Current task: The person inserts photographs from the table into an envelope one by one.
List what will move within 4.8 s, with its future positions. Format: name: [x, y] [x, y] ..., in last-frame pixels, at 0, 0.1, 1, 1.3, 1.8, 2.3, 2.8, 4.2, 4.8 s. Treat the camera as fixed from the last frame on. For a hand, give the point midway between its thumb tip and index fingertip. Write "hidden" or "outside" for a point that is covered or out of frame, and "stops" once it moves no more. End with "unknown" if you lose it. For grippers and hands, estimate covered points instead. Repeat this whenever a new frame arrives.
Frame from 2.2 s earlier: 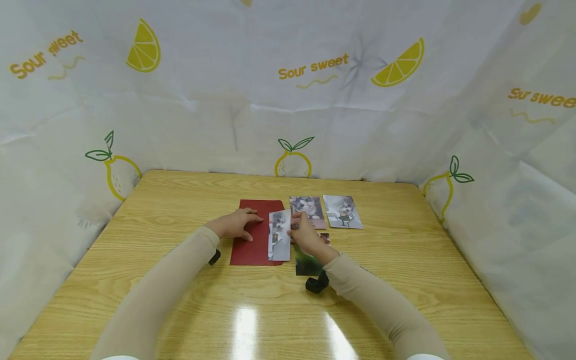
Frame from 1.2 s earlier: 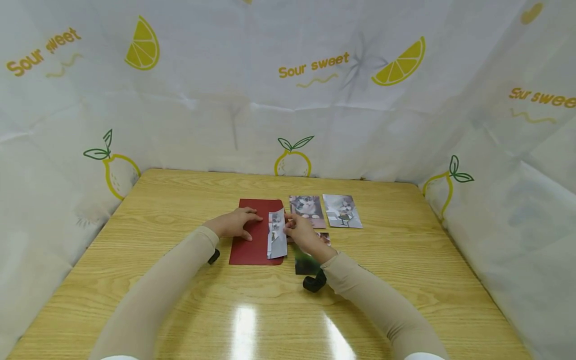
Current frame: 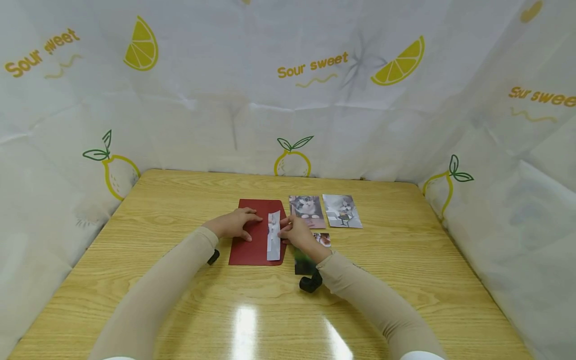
right hand: [285, 230] [284, 230] [280, 234] [278, 234] [277, 234] [277, 234] [280, 229] [334, 239] [333, 243]

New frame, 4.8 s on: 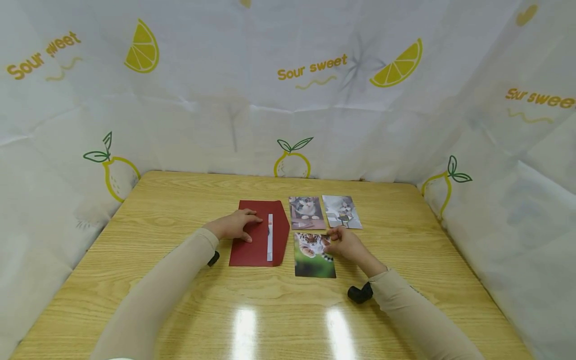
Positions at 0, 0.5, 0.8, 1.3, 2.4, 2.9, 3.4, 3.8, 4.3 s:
tiger photo with green background: [314, 254] [314, 256] [315, 251] [314, 231] [292, 232] [289, 235] [286, 239] stops
right hand: [333, 244] [332, 243] [333, 235] [338, 216] [316, 219] [312, 221] [308, 224] [306, 223] [301, 221]

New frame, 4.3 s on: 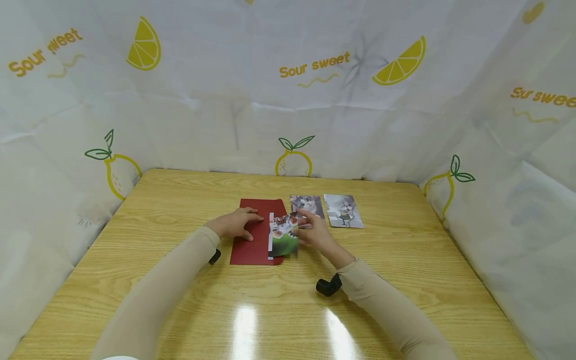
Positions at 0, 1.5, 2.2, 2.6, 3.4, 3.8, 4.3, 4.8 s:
tiger photo with green background: [284, 236] [279, 237] [278, 237] [277, 237] [274, 238] stops
right hand: [302, 220] [288, 224] [286, 225] [286, 227] [283, 229] stops

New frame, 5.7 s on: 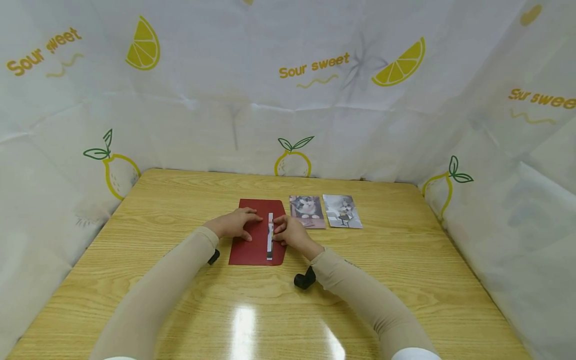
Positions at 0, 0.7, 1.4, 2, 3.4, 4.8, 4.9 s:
gray cartoon animal photo: [342, 211] [342, 211] [342, 211] [342, 211] [346, 210] [304, 206] [301, 209]
right hand: [279, 231] [318, 201] [368, 203] [364, 213] [367, 212] [327, 210] [323, 213]

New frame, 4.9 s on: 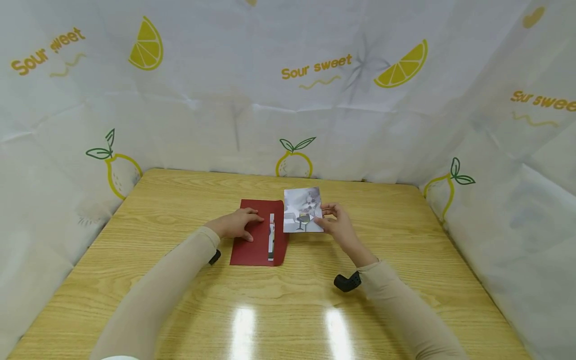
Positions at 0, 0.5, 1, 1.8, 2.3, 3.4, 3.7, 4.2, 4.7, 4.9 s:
gray cartoon animal photo: [302, 210] [296, 221] [294, 224] [293, 225] [291, 229] stops
right hand: [325, 214] [316, 223] [313, 226] [312, 227] [312, 231] stops

